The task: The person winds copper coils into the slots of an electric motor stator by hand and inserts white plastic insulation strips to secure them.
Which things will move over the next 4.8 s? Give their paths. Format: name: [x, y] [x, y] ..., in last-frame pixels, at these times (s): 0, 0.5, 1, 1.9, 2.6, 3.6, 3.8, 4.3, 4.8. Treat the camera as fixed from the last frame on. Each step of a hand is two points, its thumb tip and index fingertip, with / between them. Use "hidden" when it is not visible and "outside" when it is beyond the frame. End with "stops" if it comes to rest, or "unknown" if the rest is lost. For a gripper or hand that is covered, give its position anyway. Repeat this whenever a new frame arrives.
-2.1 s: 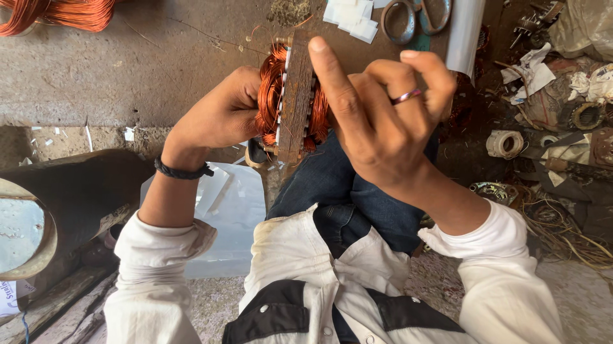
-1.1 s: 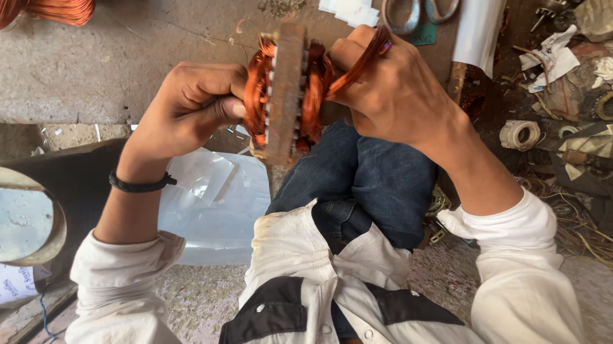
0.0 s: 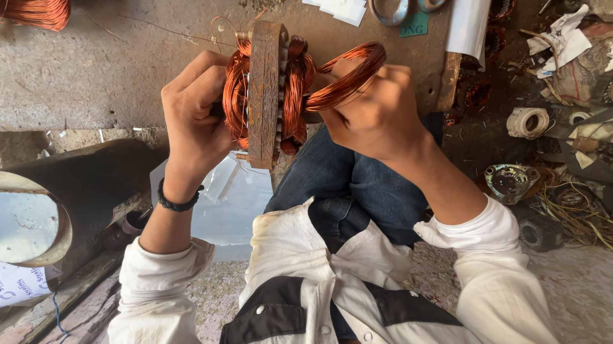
small white plastic insulation strip: hidden hidden hidden hidden hidden [384, 122] [357, 131] hidden hidden
left hand: [260, 95]/[248, 79] [240, 95]/[245, 82] [251, 104]/[252, 83] [249, 97]/[247, 87] [243, 98]/[249, 85] [238, 100]/[243, 89] stops
right hand: [321, 97]/[317, 84] [306, 98]/[308, 89] [307, 96]/[307, 98] [305, 108]/[308, 99] [386, 53]/[362, 22] [389, 113]/[386, 107] [372, 122]/[362, 115] [310, 111]/[308, 99] [309, 112]/[316, 104]

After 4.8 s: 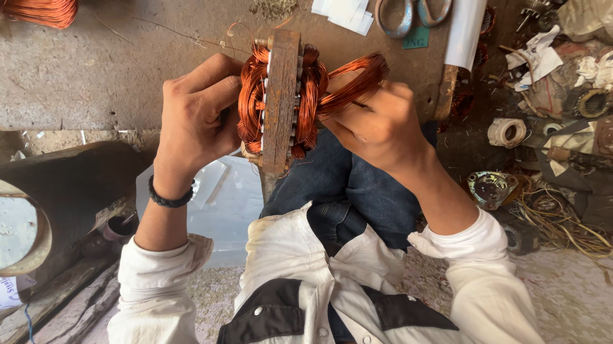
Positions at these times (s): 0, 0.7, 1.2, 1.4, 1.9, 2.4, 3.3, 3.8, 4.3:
motor stator with copper windings: [282, 100] [279, 99] [284, 98] [281, 88] [277, 82] [272, 89] [268, 89] [273, 85] [276, 88]
looped copper wire coil: [354, 84] [349, 84] [337, 73] [336, 67] [329, 91] [316, 150] [313, 162] [312, 162] [314, 168]
left hand: [246, 100]/[257, 84] [235, 99]/[244, 87] [240, 113]/[260, 104] [231, 99]/[252, 91] [244, 93]/[253, 94] [243, 101]/[239, 96] [239, 103]/[230, 97] [241, 100]/[242, 84] [241, 100]/[237, 89]
right hand: [318, 115]/[326, 108] [290, 161]/[300, 144] [280, 122]/[275, 107] [289, 123]/[279, 106] [344, 96]/[353, 83] [320, 100]/[326, 87] [307, 106]/[313, 98] [312, 103]/[316, 103] [312, 107]/[317, 106]

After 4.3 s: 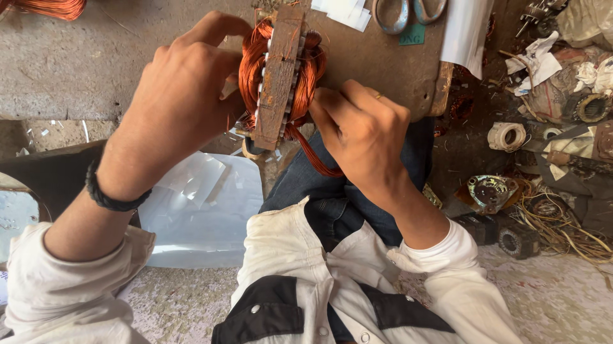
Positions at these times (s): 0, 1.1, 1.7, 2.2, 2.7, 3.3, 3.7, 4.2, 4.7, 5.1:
looped copper wire coil: [316, 158] [320, 154] [317, 154] [318, 158] [318, 161] [318, 157] [320, 161] [318, 161] [319, 166] [326, 169]
left hand: [245, 88]/[241, 76] [249, 95]/[237, 74] [246, 98]/[244, 68] [246, 100]/[252, 69] [228, 100]/[228, 81] [244, 93]/[242, 72] [243, 92]/[253, 69] [249, 95]/[250, 69] [242, 89]/[251, 74] [247, 88]/[254, 74]
right hand: [315, 97]/[320, 96] [310, 94]/[310, 87] [311, 92]/[308, 83] [306, 96]/[303, 86] [310, 97]/[302, 86] [308, 98]/[305, 90] [312, 91]/[303, 82] [306, 96]/[301, 88] [316, 96]/[309, 89] [314, 95]/[314, 93]

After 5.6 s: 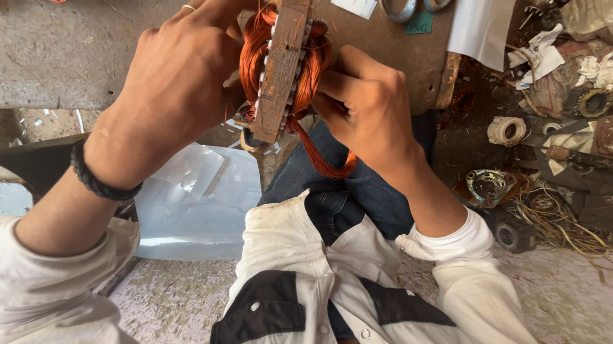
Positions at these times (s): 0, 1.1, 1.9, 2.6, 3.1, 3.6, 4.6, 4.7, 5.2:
motor stator with copper windings: [284, 67] [280, 68] [288, 67] [287, 70] [281, 70] [253, 76] [290, 96] [275, 98] [280, 92]
looped copper wire coil: [328, 164] [327, 157] [334, 157] [332, 160] [333, 160] [346, 74] [362, 71] [350, 74] [360, 73]
left hand: [242, 81]/[240, 63] [231, 74]/[233, 69] [241, 76]/[228, 75] [246, 86]/[248, 71] [265, 80]/[265, 83] [265, 80]/[246, 50] [279, 85]/[264, 64] [277, 81]/[266, 60] [276, 77]/[263, 56]
right hand: [312, 88]/[310, 80] [294, 124]/[286, 107] [333, 86]/[334, 79] [325, 82]/[335, 78] [301, 121]/[292, 118] [245, 152]/[268, 133] [376, 39]/[372, 79] [372, 48]/[375, 89] [372, 97]/[367, 101]

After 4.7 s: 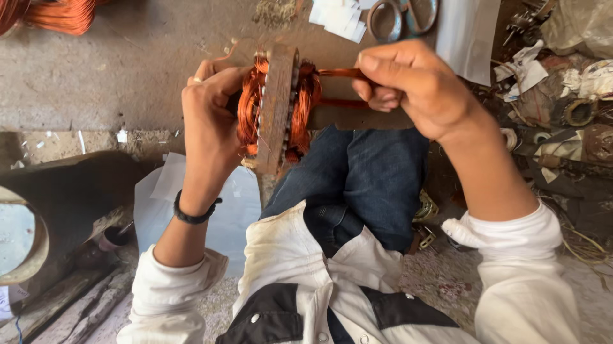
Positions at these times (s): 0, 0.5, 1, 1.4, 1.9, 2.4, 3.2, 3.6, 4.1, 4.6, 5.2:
motor stator with copper windings: [278, 109] [283, 103] [287, 104] [286, 102] [280, 101] [283, 100] [280, 99] [279, 97] [283, 96] [276, 98] [280, 101]
looped copper wire coil: [347, 86] [357, 85] [360, 81] [359, 78] [354, 74] [357, 80] [340, 85] [343, 96] hidden hidden hidden
left hand: [279, 93]/[269, 74] [278, 90]/[266, 71] [272, 94]/[270, 72] [276, 94]/[272, 69] [273, 91]/[267, 74] [274, 87]/[267, 73] [272, 89]/[265, 71] [274, 90]/[265, 65] [260, 82]/[243, 65] [268, 119]/[260, 119] [250, 99]/[258, 100]
right hand: [367, 62]/[371, 100] [368, 106]/[364, 110] [324, 115]/[328, 122] [322, 121]/[326, 125] [391, 90]/[365, 58] [394, 93]/[377, 61] [382, 89]/[375, 69] [334, 107]/[319, 113] [312, 121]/[313, 122] [298, 127]/[306, 125] [304, 115]/[321, 94]

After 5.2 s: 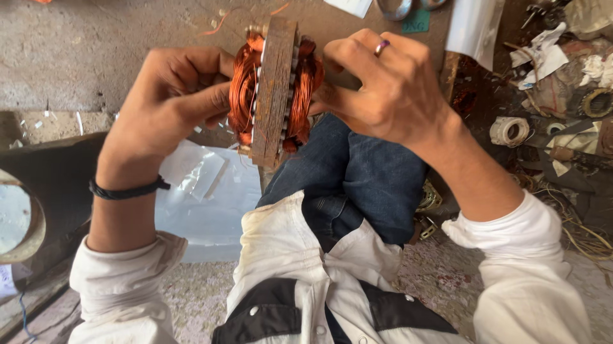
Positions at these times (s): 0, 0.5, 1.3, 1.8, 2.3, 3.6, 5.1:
left hand: [242, 89]/[252, 90] [237, 84]/[222, 71] [263, 83]/[264, 70] [260, 87]/[261, 79] [245, 87]/[246, 86] [254, 96]/[252, 83] [241, 142]/[249, 117]
right hand: [301, 106]/[320, 83] [329, 84]/[315, 87] [316, 93]/[322, 98] [318, 91]/[324, 101] [315, 98]/[326, 103] [316, 98]/[319, 98] [358, 57]/[369, 23]

